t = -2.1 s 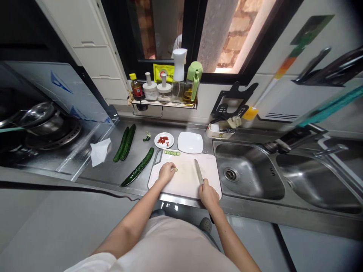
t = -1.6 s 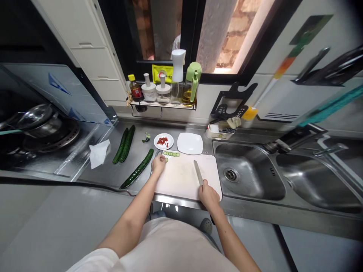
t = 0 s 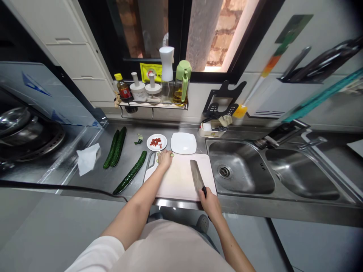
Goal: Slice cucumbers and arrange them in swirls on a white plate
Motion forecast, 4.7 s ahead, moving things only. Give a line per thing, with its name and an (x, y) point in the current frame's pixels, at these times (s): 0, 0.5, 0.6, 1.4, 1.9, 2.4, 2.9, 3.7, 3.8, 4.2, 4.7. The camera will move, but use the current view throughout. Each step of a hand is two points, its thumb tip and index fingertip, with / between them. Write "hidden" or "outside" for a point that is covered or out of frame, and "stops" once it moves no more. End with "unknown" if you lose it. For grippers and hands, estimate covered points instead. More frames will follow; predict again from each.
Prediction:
kitchen knife with black handle: (198, 179) (198, 179) (197, 179) (183, 186) (183, 186) (184, 185) stops
cucumber slice: (172, 155) (171, 162) (171, 164) (170, 169) stops
left hand: (171, 155)/(172, 154) (170, 162)/(170, 160) (169, 164)/(170, 162) (170, 170)/(169, 167) stops
right hand: (201, 190)/(203, 191) (201, 189)/(203, 190) (200, 189)/(203, 190) (189, 197)/(191, 198) (189, 197)/(191, 197) (190, 197)/(192, 198) (190, 195)/(191, 195) stops

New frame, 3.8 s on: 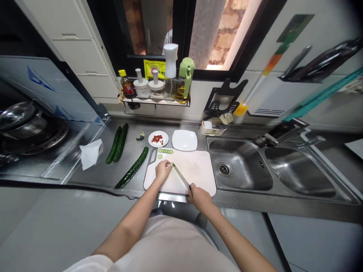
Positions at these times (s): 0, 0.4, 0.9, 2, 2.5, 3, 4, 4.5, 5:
kitchen knife with black handle: (182, 178) (182, 178) (183, 178) (183, 175) (184, 174) (184, 172) (197, 174) stops
cucumber slice: (172, 164) (172, 164) (172, 164) (172, 164) (171, 165) (171, 165) (173, 164) (173, 164) (159, 156)
left hand: (170, 166)/(170, 164) (170, 166)/(170, 165) (170, 166)/(170, 164) (170, 166)/(170, 164) (170, 166)/(170, 164) (170, 166)/(170, 164) (172, 165)/(171, 161) (172, 165)/(172, 164) (160, 156)/(160, 156)
right hand: (190, 190)/(191, 190) (190, 189)/(190, 188) (190, 190)/(190, 189) (191, 186)/(192, 185) (194, 183)/(194, 182) (196, 181)/(196, 180) (202, 184)/(204, 186) (201, 182)/(202, 184) (201, 181)/(203, 184)

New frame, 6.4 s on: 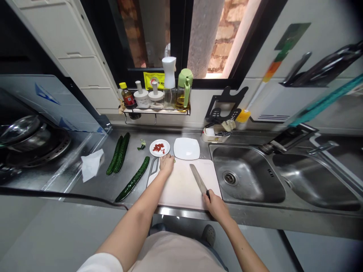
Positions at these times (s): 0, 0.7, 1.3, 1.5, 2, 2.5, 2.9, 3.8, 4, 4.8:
kitchen knife with black handle: (200, 182) (200, 182) (200, 182) (196, 184) (189, 194) stops
cucumber slice: (174, 159) (177, 173) (176, 178) stops
left hand: (173, 160)/(173, 160) (176, 172)/(176, 171) (174, 180)/(175, 176) (175, 178)/(175, 176) (174, 176)/(173, 175) stops
right hand: (205, 194)/(207, 197) (205, 194)/(206, 196) (204, 194)/(206, 195) (202, 196)/(204, 198) (196, 208)/(198, 210) stops

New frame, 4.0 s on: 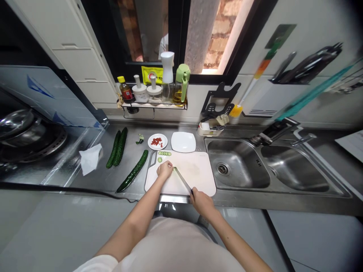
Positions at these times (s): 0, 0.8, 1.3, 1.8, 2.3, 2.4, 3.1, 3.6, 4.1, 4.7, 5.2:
kitchen knife with black handle: (184, 182) (185, 183) (186, 183) (185, 182) (185, 182) (185, 183) (186, 181) (186, 180) (191, 180) (195, 173) (194, 173)
right hand: (192, 194)/(192, 194) (192, 194)/(193, 195) (193, 196)/(194, 197) (191, 194)/(192, 194) (192, 195)/(193, 196) (192, 195)/(193, 197) (193, 192)/(195, 192) (195, 192)/(196, 191) (198, 191)/(199, 192) (198, 183)/(200, 186) (197, 184)/(199, 186)

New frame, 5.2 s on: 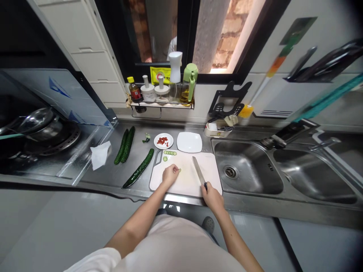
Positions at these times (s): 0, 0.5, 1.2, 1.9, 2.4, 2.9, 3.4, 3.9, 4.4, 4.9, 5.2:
kitchen knife with black handle: (200, 174) (199, 174) (200, 173) (200, 174) (200, 174) (199, 173) (200, 173) (194, 180) (191, 184) stops
cucumber slice: (179, 170) (164, 159) (165, 158) hidden hidden (165, 159) stops
cucumber slice: (175, 153) (175, 153) (175, 153) (175, 152) (176, 153) (179, 168) stops
left hand: (179, 170)/(178, 171) (165, 161)/(165, 161) (163, 160)/(164, 158) (175, 154)/(175, 152) (175, 155)/(177, 154) (177, 167)/(179, 166) (176, 167)/(177, 165) stops
right hand: (203, 185)/(204, 188) (203, 185)/(204, 188) (203, 185)/(204, 187) (203, 185)/(204, 188) (203, 185)/(204, 188) (202, 185)/(204, 187) (202, 185)/(204, 187) (200, 192)/(203, 195) (197, 196)/(201, 200) stops

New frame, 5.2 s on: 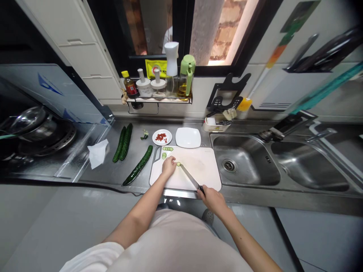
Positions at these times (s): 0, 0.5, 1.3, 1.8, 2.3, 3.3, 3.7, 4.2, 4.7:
kitchen knife with black handle: (192, 178) (191, 177) (191, 177) (191, 176) (190, 176) (191, 177) (192, 178) (197, 174) (194, 168)
right hand: (199, 190)/(202, 192) (198, 188)/(201, 191) (199, 188)/(201, 190) (198, 186)/(200, 188) (197, 186)/(200, 188) (197, 187)/(200, 189) (200, 189)/(202, 192) (202, 184)/(204, 189) (198, 179)/(201, 183)

